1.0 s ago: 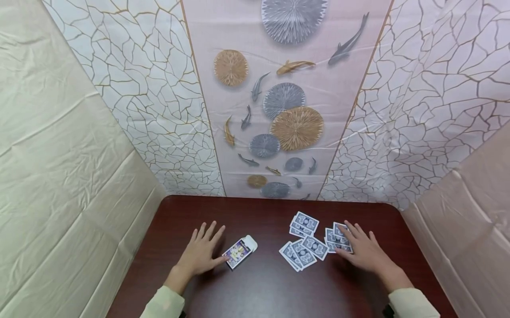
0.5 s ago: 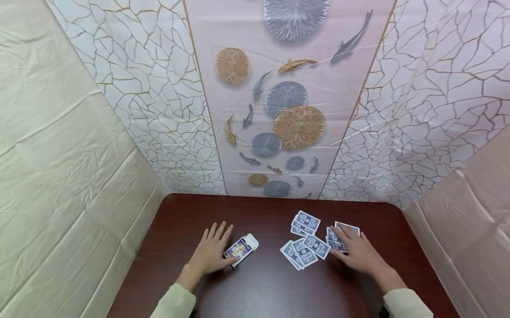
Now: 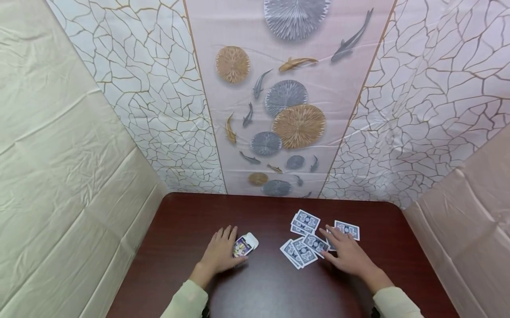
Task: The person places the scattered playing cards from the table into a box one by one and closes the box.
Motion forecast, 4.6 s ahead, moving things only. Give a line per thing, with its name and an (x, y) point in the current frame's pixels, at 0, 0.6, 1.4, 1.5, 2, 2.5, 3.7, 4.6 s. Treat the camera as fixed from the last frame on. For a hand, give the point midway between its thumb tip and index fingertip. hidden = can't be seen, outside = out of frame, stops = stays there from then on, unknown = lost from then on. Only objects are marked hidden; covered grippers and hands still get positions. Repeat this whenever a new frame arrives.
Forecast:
purple and white card box: (242, 247) (242, 247) (242, 247) (242, 247) (248, 244) (248, 238) (251, 234) (255, 234)
left hand: (247, 240) (250, 245) (250, 246) (250, 246) (251, 244) (252, 238) (256, 236) (261, 235)
right hand: (325, 239) (322, 241) (331, 234) (333, 233) (341, 230) (346, 229) (351, 228) (351, 229)

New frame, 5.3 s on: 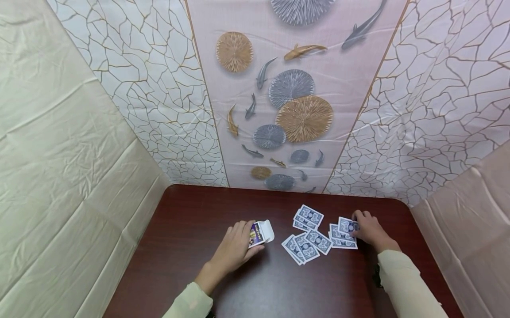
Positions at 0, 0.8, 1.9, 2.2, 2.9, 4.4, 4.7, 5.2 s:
purple and white card box: (257, 234) (257, 234) (259, 230) (259, 228) (265, 226) (277, 221) stops
blue-backed playing card: (349, 226) (349, 227) (344, 227) (342, 224) (331, 219) (302, 213) stops
left hand: (264, 231) (264, 232) (266, 228) (267, 226) (272, 225) (283, 220) stops
right hand: (356, 226) (359, 226) (355, 221) (353, 218) (342, 212) (316, 207) stops

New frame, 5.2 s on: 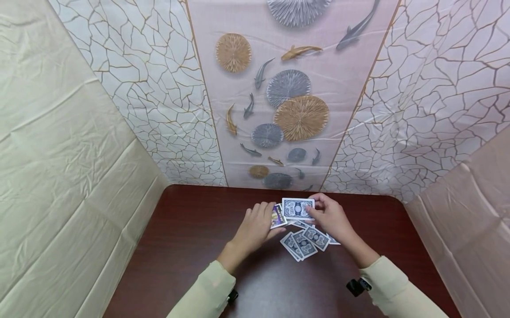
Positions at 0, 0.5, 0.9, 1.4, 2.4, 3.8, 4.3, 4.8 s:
right hand: (310, 204) (310, 206) (310, 206) (309, 202) (308, 204) (299, 207) (298, 211) (296, 211)

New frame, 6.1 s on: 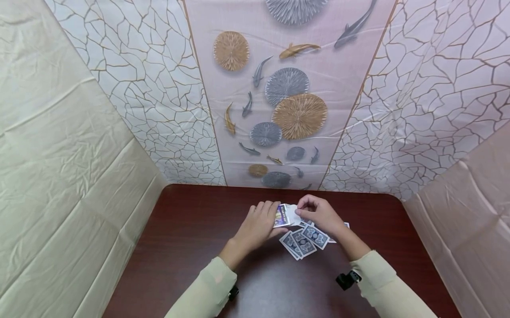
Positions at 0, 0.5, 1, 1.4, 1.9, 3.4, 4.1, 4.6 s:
right hand: (302, 209) (320, 206) (331, 209) (334, 214) (339, 222) (345, 227) (352, 225) (355, 225)

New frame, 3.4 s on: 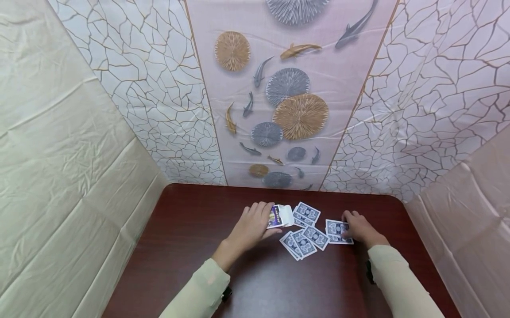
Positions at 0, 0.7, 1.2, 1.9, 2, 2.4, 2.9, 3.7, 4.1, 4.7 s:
blue-backed playing card: (338, 228) (340, 230) (344, 227) (336, 225) (335, 223) (329, 214) (315, 209) (303, 210) (300, 214) (299, 217)
right hand: (346, 228) (353, 226) (356, 226) (348, 223) (347, 222) (341, 212) (330, 207) (316, 208) (313, 211) (312, 211)

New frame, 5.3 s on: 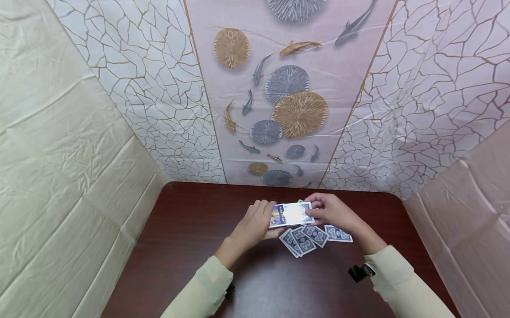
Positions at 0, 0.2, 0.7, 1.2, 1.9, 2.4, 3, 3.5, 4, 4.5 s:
right hand: (308, 208) (305, 207) (305, 206) (302, 208) (297, 211) (295, 214) (295, 213) (306, 209) (321, 211) (324, 220)

